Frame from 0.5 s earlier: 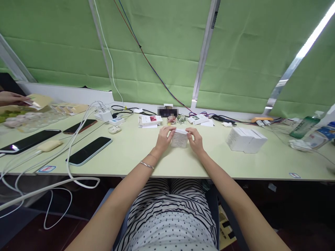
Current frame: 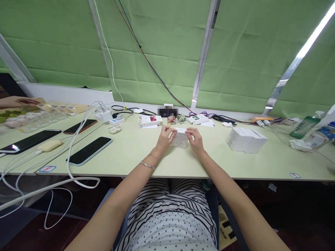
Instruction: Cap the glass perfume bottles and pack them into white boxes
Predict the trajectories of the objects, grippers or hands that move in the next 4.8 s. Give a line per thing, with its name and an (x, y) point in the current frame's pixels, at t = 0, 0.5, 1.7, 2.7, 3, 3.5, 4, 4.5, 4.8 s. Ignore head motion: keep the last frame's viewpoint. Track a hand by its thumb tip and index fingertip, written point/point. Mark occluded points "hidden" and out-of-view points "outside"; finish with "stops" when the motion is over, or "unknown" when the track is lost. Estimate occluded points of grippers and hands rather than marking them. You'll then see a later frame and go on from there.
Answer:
white perfume box: (180, 137) (220, 132) (226, 136) stops
white carton with green picture: (197, 120) (197, 120) (197, 120) (191, 119) (194, 121) (196, 119) (198, 120) (180, 130) (179, 131)
left hand: (175, 132)/(176, 131) (174, 133)/(174, 128) (174, 143)/(174, 141) (172, 144)/(173, 142) (171, 143)/(173, 142) (172, 142)/(172, 142) (173, 141)/(172, 141) (173, 132)/(173, 128) (173, 136)/(172, 127)
right hand: (187, 135)/(185, 133) (214, 133)/(216, 128) (188, 138)/(189, 135) (192, 123)/(195, 117) (191, 125)/(193, 125) (200, 125)/(204, 119) (202, 121)/(205, 120) (190, 131)/(188, 131) (190, 134)/(188, 131)

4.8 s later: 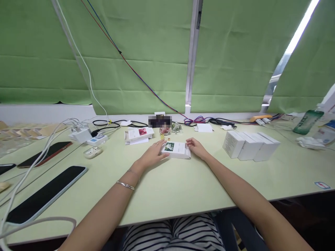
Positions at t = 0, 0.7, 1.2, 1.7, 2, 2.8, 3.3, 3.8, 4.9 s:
left hand: (169, 153)/(167, 141) (167, 156)/(165, 145) (167, 156)/(165, 145) (168, 156)/(165, 146) (168, 157)/(166, 145) (168, 157)/(165, 146) (168, 158)/(167, 146) (164, 151)/(169, 150) (164, 148)/(168, 145)
right hand: (189, 146)/(186, 142) (185, 152)/(180, 147) (184, 156)/(181, 147) (185, 160)/(181, 145) (183, 160)/(183, 148) (184, 156)/(184, 150) (184, 155)/(182, 146) (182, 152)/(184, 156) (174, 165)/(174, 166)

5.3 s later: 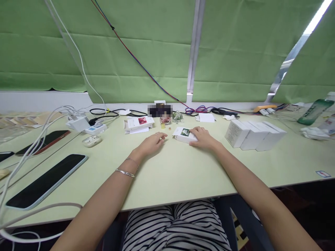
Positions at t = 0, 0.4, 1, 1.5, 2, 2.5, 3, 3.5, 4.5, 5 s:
white carton with green picture: (185, 135) (185, 135) (214, 138) stops
plain white cardboard box liner: (206, 118) (206, 118) (202, 118) (197, 120) (177, 137) (174, 148) (173, 142) (173, 148) (172, 143) (171, 144)
left hand: (163, 140)/(167, 137) (164, 142)/(167, 140) (164, 143)/(167, 142) (164, 145)/(167, 145) (165, 142)/(166, 138) (167, 151)/(167, 141) (160, 137)/(163, 137) (164, 143)/(167, 139) (168, 154)/(166, 136) (167, 154)/(166, 137)
right hand: (190, 143)/(189, 131) (190, 143)/(189, 132) (204, 120)/(207, 116) (193, 127)/(196, 126) (176, 150)/(177, 149) (177, 151)/(178, 136) (180, 140)/(177, 136) (179, 159)/(176, 141) (186, 153)/(182, 133) (185, 151)/(181, 133)

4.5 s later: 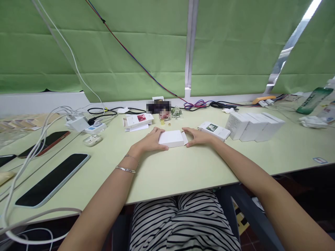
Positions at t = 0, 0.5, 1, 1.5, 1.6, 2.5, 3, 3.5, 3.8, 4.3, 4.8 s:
white carton with green picture: (215, 130) (215, 130) (215, 130) (215, 130) (215, 130) (215, 130) (215, 130) (186, 140) (185, 144) (168, 123) (173, 135)
plain white cardboard box liner: (172, 138) (171, 138) (171, 139) (171, 139) (171, 139) (173, 140) (199, 110) (175, 120) (176, 119) (181, 102) (165, 118)
left hand: (168, 148)/(166, 132) (168, 148)/(166, 133) (168, 149)/(166, 133) (168, 149)/(166, 134) (168, 149)/(166, 134) (169, 151)/(169, 134) (170, 144)/(164, 124) (173, 147)/(171, 138) (173, 139)/(172, 131) (162, 123)/(158, 124) (166, 130)/(168, 135)
right hand: (186, 147)/(181, 128) (185, 145)/(180, 128) (183, 146)/(180, 130) (182, 146)/(179, 129) (182, 147)/(179, 128) (183, 150)/(179, 132) (201, 121)/(207, 113) (183, 128)/(182, 121) (187, 128)/(178, 125) (188, 126)/(191, 106) (175, 140)/(180, 116)

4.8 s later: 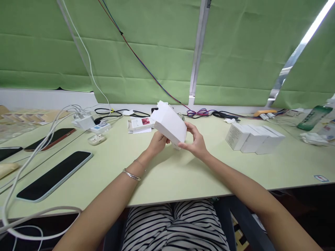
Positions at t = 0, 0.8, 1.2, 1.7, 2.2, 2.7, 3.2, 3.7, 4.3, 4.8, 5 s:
white carton with green picture: (175, 140) (178, 144) (179, 146) (179, 148) (180, 147) (180, 143) (180, 143) (179, 142) (196, 125) (216, 123) (215, 121)
plain white cardboard box liner: (170, 123) (172, 122) (172, 122) (174, 122) (181, 122) (182, 130) (180, 130) (181, 131) hidden hidden hidden
left hand: (169, 135)/(171, 140) (175, 131)/(172, 132) (175, 133)/(175, 136) (172, 132)/(175, 126) (179, 136)/(178, 126) (176, 133)/(178, 130) (176, 133)/(178, 129) (177, 135)/(177, 131) (172, 142)/(169, 132) (172, 148)/(172, 139) (173, 147)/(172, 139)
right hand: (178, 145)/(184, 123) (177, 142)/(186, 123) (180, 142)/(185, 125) (181, 142)/(184, 126) (180, 141)/(186, 122) (182, 140)/(185, 120) (183, 139)/(183, 133) (186, 132)/(186, 130) (195, 129)/(199, 125) (210, 128)/(222, 123) (206, 125)/(220, 118)

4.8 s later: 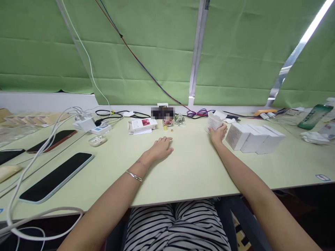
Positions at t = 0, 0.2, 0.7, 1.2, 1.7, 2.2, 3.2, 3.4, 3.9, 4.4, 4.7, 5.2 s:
green glass perfume bottle: (179, 119) (179, 119) (179, 119) (178, 122) (177, 136) (176, 140) (176, 140) (175, 140) (175, 140) (178, 143) stops
right hand: (210, 128)/(222, 123) (206, 125)/(220, 119) (186, 126)/(190, 118) (183, 123)/(182, 118) (184, 137)/(182, 131) (179, 148)/(179, 134) (181, 146)/(180, 140) (181, 146)/(180, 140) (184, 140)/(182, 133) (182, 136)/(180, 135) stops

